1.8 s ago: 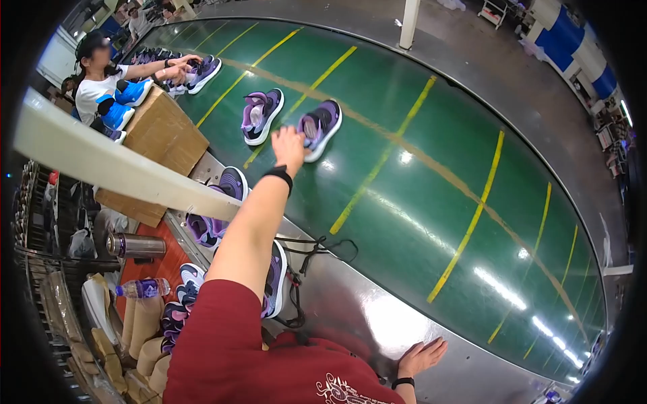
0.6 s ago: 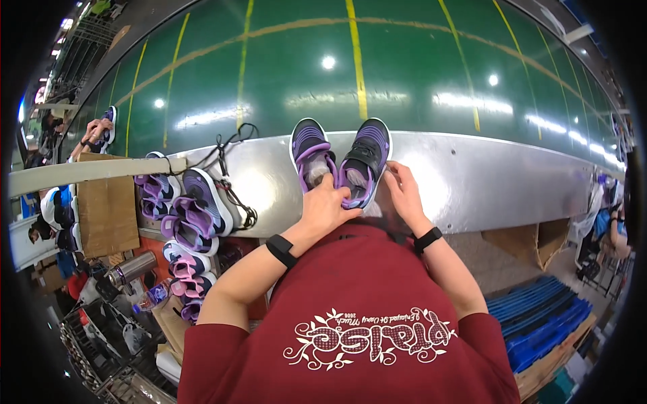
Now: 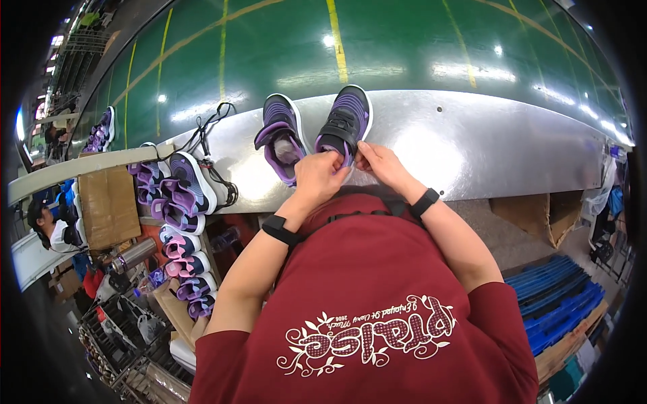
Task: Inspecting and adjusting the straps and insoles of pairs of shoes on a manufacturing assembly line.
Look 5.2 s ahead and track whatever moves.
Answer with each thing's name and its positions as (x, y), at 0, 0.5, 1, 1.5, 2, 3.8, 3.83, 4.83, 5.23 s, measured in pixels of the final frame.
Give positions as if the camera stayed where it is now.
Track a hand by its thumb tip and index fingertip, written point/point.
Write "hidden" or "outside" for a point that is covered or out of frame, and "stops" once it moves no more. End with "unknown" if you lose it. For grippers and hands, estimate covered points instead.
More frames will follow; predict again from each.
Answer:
purple and black sneaker (right foot): (343, 129) (344, 132) (363, 125) (365, 120) stops
purple and black sneaker (left foot): (282, 137) (282, 137) (282, 137) (282, 137) (288, 145) (302, 140) (303, 140) (311, 132) (304, 137)
left hand: (347, 169)/(337, 164) (335, 160)/(332, 156) (359, 181)/(364, 159) (276, 154)/(258, 139) (278, 157)/(277, 135) (288, 135)/(290, 145) (288, 135)/(290, 144) (301, 150)/(295, 170) (278, 155)/(286, 169)
right hand: (361, 143)/(359, 162) (358, 136)/(357, 154) (378, 141)/(383, 148) (310, 136)/(311, 125) (307, 128)/(306, 123) (302, 173)/(321, 173) (302, 173)/(321, 173) (309, 169)/(328, 171) (298, 178)/(308, 171)

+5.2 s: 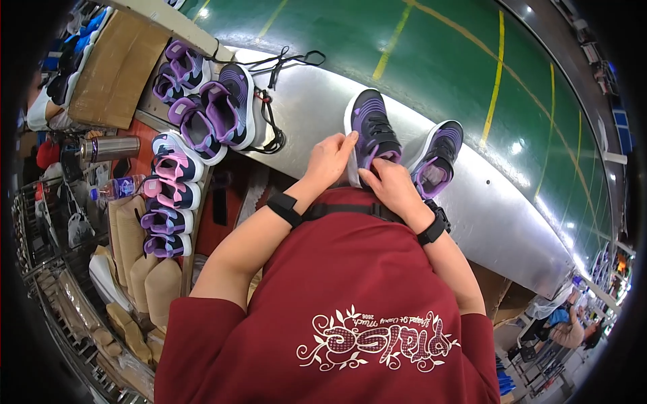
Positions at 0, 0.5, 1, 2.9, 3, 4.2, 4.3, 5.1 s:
purple and black sneaker (right foot): (437, 160) (434, 159) (439, 159) (545, 129) stops
purple and black sneaker (left foot): (373, 134) (372, 142) (440, 139) (522, 112) stops
left hand: (360, 138)/(349, 154) (359, 158)/(356, 132) (397, 200)/(411, 172) (336, 91)/(329, 77) (337, 90)/(329, 76) (349, 129)/(329, 116) (356, 129)/(334, 117) (366, 131)/(345, 118)
right hand: (365, 171)/(374, 170) (434, 167)/(433, 164) (501, 230)/(511, 234) unknown

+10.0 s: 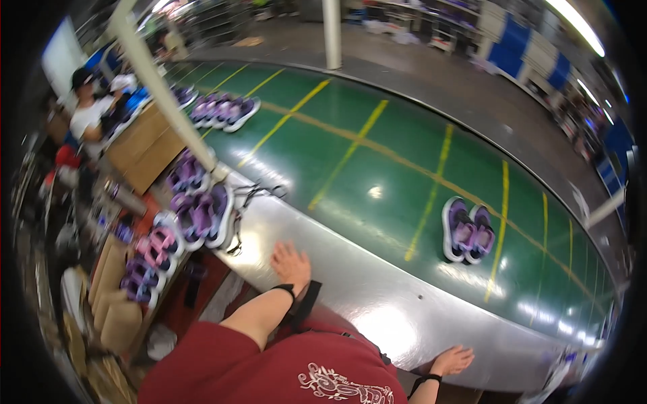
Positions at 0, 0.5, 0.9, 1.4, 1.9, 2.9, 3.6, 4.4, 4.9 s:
purple and black sneaker (right foot): (242, 113) (242, 113) (242, 113) (242, 113) (242, 113) (263, 128) (324, 238) (341, 268) (338, 277)
purple and black sneaker (left foot): (224, 112) (224, 112) (224, 112) (224, 112) (224, 112) (243, 138) (300, 211) (312, 252) (306, 258)
left hand: (302, 254)/(288, 241) (305, 253)/(289, 240) (302, 253)/(287, 241) (302, 238)/(294, 221) (256, 138)/(251, 125) (263, 137)/(255, 138) (294, 260)/(296, 243) (312, 301)/(320, 290) (327, 296)/(340, 291)
right hand: (460, 348)/(471, 350) (464, 346)/(475, 349) (462, 344)/(473, 347) (447, 332)/(464, 335) (358, 290)/(380, 282) (336, 281)/(358, 277) (334, 275)/(355, 269) (341, 290)/(359, 273) (338, 304)/(358, 285)

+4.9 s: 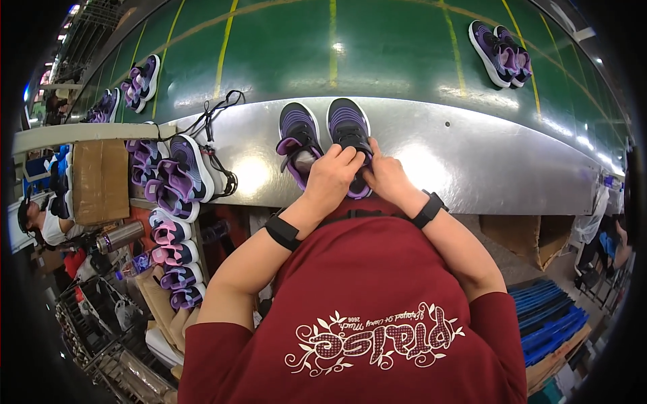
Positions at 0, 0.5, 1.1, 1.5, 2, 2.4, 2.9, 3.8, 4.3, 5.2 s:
purple and black sneaker (right foot): (350, 141) (353, 137) (355, 134) (360, 132) (362, 131) (362, 138) (353, 143) (356, 124) stops
left hand: (350, 169)/(361, 155) (354, 173)/(366, 159) (352, 171)/(368, 156) (352, 168)/(366, 158) (350, 171)/(360, 162) (347, 168)/(360, 159) (293, 182)/(278, 173) (302, 169)/(301, 158) (314, 157)/(308, 136) (278, 161)/(277, 158)
right hand: (366, 171)/(375, 139) (372, 140)/(378, 170) (355, 125)/(370, 142) (372, 138)/(385, 153) (369, 150)/(382, 167) (364, 151)/(373, 174) (372, 163)/(375, 143) (319, 150)/(320, 140) (331, 134)/(339, 138) (320, 178)/(321, 172)

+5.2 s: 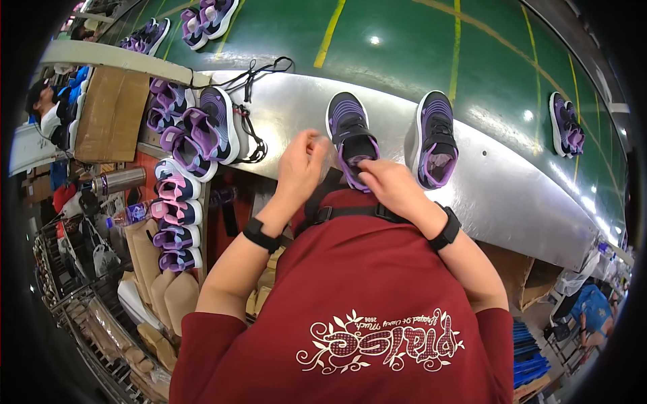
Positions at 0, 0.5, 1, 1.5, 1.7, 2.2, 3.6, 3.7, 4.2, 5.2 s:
purple and black sneaker (left foot): (352, 138) (368, 137) (375, 133) (382, 133) (385, 132) (395, 128) (433, 189) (433, 192) (429, 190) (428, 180)
left hand: (326, 143)/(324, 139) (370, 127)/(363, 141) (376, 143)/(369, 153) (382, 154)/(368, 168) (380, 150)/(366, 164) (402, 161)/(352, 103) (436, 193)/(405, 207) (442, 195)/(410, 208) (425, 204)/(397, 223) (392, 204)/(409, 169)
right hand: (364, 172)/(365, 166) (369, 173)/(382, 179) (377, 171)/(389, 179) (382, 165)/(395, 176) (386, 163)/(399, 175) (392, 192)/(399, 180) (444, 94)/(444, 100) (446, 96)/(446, 102) (446, 95)/(441, 102) (441, 93)/(444, 96)

